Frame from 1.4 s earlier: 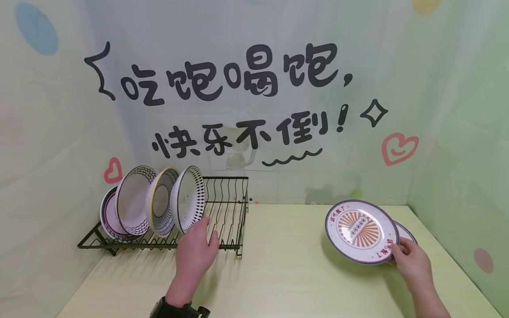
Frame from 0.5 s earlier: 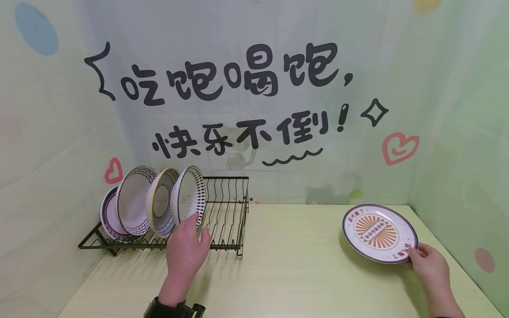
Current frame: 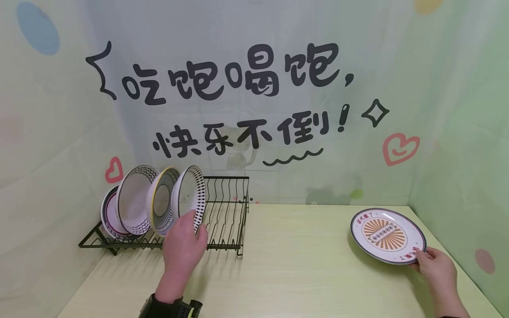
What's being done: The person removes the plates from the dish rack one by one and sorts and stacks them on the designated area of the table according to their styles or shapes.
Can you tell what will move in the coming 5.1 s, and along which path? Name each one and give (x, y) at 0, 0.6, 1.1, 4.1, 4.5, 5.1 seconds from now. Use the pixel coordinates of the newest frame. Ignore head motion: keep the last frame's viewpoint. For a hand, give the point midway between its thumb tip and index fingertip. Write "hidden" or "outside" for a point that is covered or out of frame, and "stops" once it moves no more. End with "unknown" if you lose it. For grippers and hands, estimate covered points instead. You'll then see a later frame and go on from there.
left hand: (198, 216) (194, 213) (192, 211) (177, 196) stops
right hand: (411, 246) (413, 247) (412, 247) (415, 246) (413, 242) (399, 236)

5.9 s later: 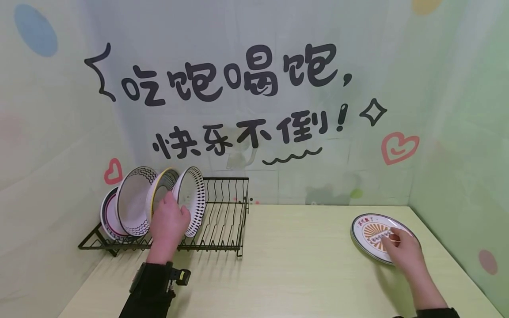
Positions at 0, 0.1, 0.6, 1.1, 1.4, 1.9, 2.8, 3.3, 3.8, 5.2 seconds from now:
white plate with black diamond border: (190, 201) (190, 201) (190, 201) (189, 202) (189, 201) (190, 199) (190, 201) (193, 195) (193, 190) (219, 192)
left hand: (177, 201) (177, 201) (175, 205) (174, 205) (174, 203) (174, 199) (174, 197) (173, 191) (171, 190) (189, 198)
right hand: (379, 230) (377, 230) (373, 230) (371, 232) (369, 231) (362, 225) (357, 228) (354, 226) (347, 224) (328, 223)

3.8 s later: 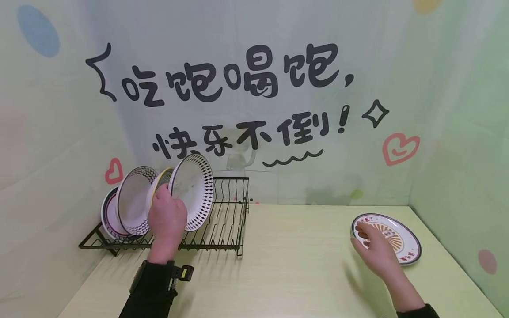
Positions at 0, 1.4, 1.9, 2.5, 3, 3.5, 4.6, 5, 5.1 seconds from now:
white plate with black diamond border: (192, 193) (217, 196) (234, 209) (249, 220) (258, 225) (265, 229) (272, 234) stops
left hand: (170, 193) (188, 202) (204, 212) (217, 219) (225, 222) (231, 224) (238, 227) (241, 226) (241, 226)
right hand: (347, 228) (328, 228) (320, 228) (307, 228) (297, 228) (296, 230) (303, 233) stops

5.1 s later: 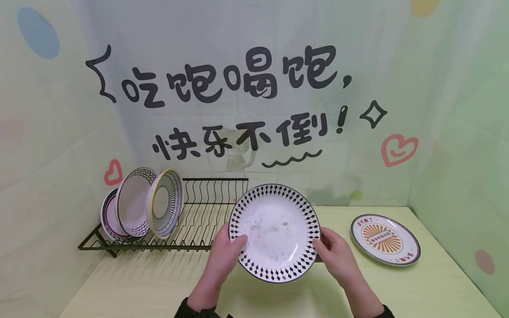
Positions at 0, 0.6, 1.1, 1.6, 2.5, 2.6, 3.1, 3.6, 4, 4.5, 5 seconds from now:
white plate with black diamond border: (274, 233) (285, 226) (293, 223) (292, 226) (297, 228) (298, 229) (297, 233) stops
left hand: (242, 226) (230, 216) (227, 216) (225, 217) (219, 221) (218, 222) (212, 224) (210, 224) (209, 224) (207, 225) (202, 224)
right hand: (305, 232) (314, 229) (319, 229) (319, 232) (322, 236) (322, 237) (320, 241) (319, 242) (319, 243) (317, 246) (326, 238)

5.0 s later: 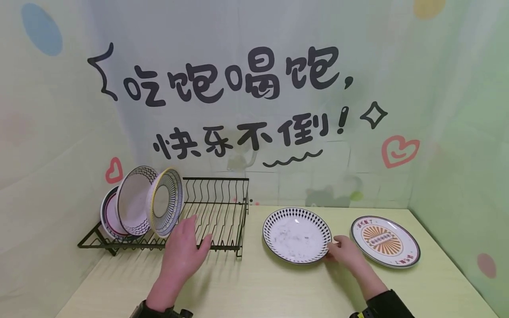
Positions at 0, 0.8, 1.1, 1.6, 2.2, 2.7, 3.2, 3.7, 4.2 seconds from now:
left hand: (202, 222) (190, 218) (185, 216) (174, 213) (165, 210) (160, 205) (155, 198) stops
right hand: (326, 237) (333, 229) (335, 228) (334, 229) (334, 229) (335, 230) (334, 229) (332, 231) (331, 235)

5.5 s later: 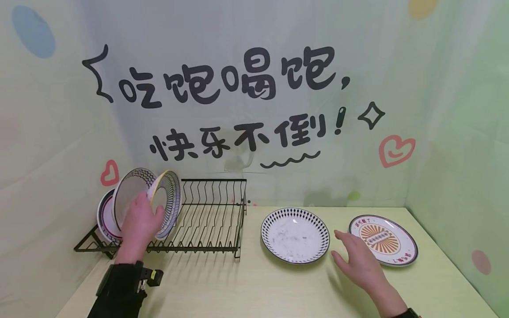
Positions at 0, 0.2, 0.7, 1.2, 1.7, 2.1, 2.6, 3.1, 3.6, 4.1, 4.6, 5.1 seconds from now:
yellow-rimmed plate with dark radial stripes: (165, 205) (168, 205) (166, 204) (166, 204) (164, 205) (161, 202) (165, 192) (171, 189) (179, 188) (190, 188) (205, 195) (222, 207)
left hand: (155, 201) (156, 206) (154, 207) (154, 206) (150, 208) (147, 204) (145, 197) (145, 194) (150, 195) (160, 194) (173, 198) (191, 206)
right hand: (327, 239) (327, 239) (328, 239) (328, 239) (327, 238) (328, 238) (328, 235) (327, 229) (327, 229) (323, 227) (320, 224) (311, 224)

